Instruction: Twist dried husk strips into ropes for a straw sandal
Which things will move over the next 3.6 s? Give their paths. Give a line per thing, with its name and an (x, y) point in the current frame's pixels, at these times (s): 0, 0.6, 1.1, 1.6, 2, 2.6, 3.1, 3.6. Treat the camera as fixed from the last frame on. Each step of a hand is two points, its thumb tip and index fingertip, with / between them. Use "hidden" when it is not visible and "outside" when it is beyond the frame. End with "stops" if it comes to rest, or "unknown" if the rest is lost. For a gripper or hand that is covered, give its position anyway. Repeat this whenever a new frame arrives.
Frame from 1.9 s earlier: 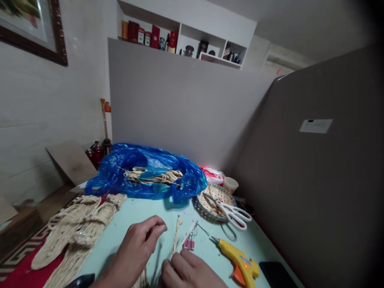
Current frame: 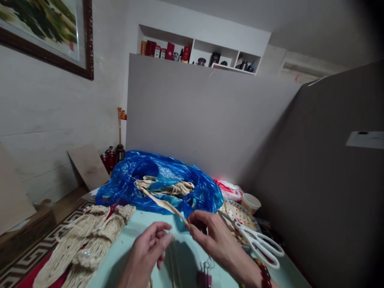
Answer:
dried husk strip with brown tip: (165, 206) outside outside outside outside outside outside outside
left hand: (172, 231)/(171, 231) (180, 239)/(173, 246) (207, 286)/(197, 282) outside/(189, 286) outside outside outside outside

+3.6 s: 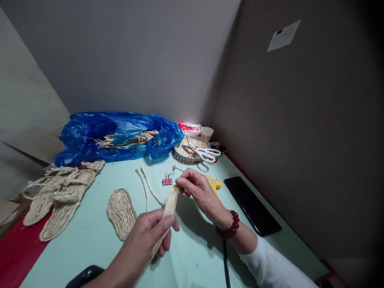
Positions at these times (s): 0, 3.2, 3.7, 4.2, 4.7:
dried husk strip with brown tip: (167, 216) (119, 161) (66, 148) (77, 150) (89, 152)
pale folded husk strip: hidden (112, 126) (104, 147) (102, 163) (104, 161)
left hand: (177, 214)/(177, 231) (125, 151)/(133, 163) (93, 134)/(91, 145) (99, 149)/(99, 146) (114, 145)/(111, 143)
right hand: (176, 178)/(180, 186) (129, 122)/(131, 126) (122, 155)/(128, 161) (128, 135)/(127, 132) (117, 133)/(117, 134)

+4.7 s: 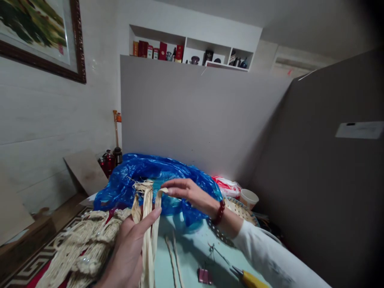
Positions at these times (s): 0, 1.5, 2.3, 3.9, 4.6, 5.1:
long dried husk strip: (157, 220) (216, 247) outside outside hidden hidden
right hand: (165, 191)/(163, 190) (209, 200)/(218, 210) outside outside outside outside

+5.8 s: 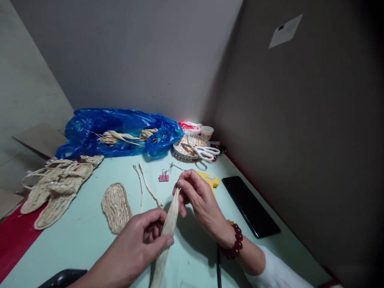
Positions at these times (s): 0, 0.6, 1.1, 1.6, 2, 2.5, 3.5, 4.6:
long dried husk strip: (167, 232) (183, 233) (185, 223) (148, 175) (103, 161) (98, 165) (104, 170) hidden
bundle of dried husks: (126, 138) (126, 138) (126, 138) (126, 138) (114, 137) (118, 136) (122, 140) (124, 132)
left hand: (174, 237)/(172, 235) (193, 244)/(194, 236) (199, 271)/(199, 249) (145, 181)/(152, 173) (105, 137)/(104, 140) (100, 134)/(95, 144) (94, 138)/(99, 143) (96, 114)/(99, 116)
right hand: (178, 179)/(179, 186) (185, 174)/(186, 182) (190, 170)/(189, 180) (149, 139)/(153, 151) (119, 130)/(121, 132) (130, 131)/(132, 128) (121, 149)/(123, 145) (138, 132)/(140, 138)

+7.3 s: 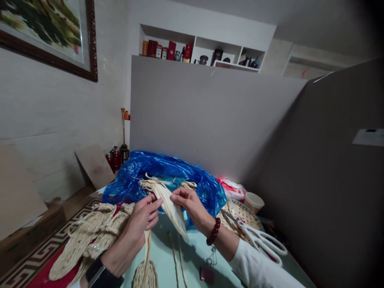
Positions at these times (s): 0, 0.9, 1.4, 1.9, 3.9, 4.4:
wide dried husk strip: (171, 210) (155, 219) (156, 219) (156, 219) hidden (156, 182)
bundle of dried husks: (155, 186) (155, 186) (155, 186) (155, 186) (212, 184) (213, 186)
left hand: (168, 199)/(160, 202) (160, 196)/(157, 201) (156, 199)/(158, 204) (158, 199)/(157, 205) unknown
right hand: (170, 196)/(174, 201) (174, 184)/(174, 180) (179, 179)/(179, 174) (181, 188)/(182, 182) (197, 180)/(198, 178) (202, 171)/(202, 169)

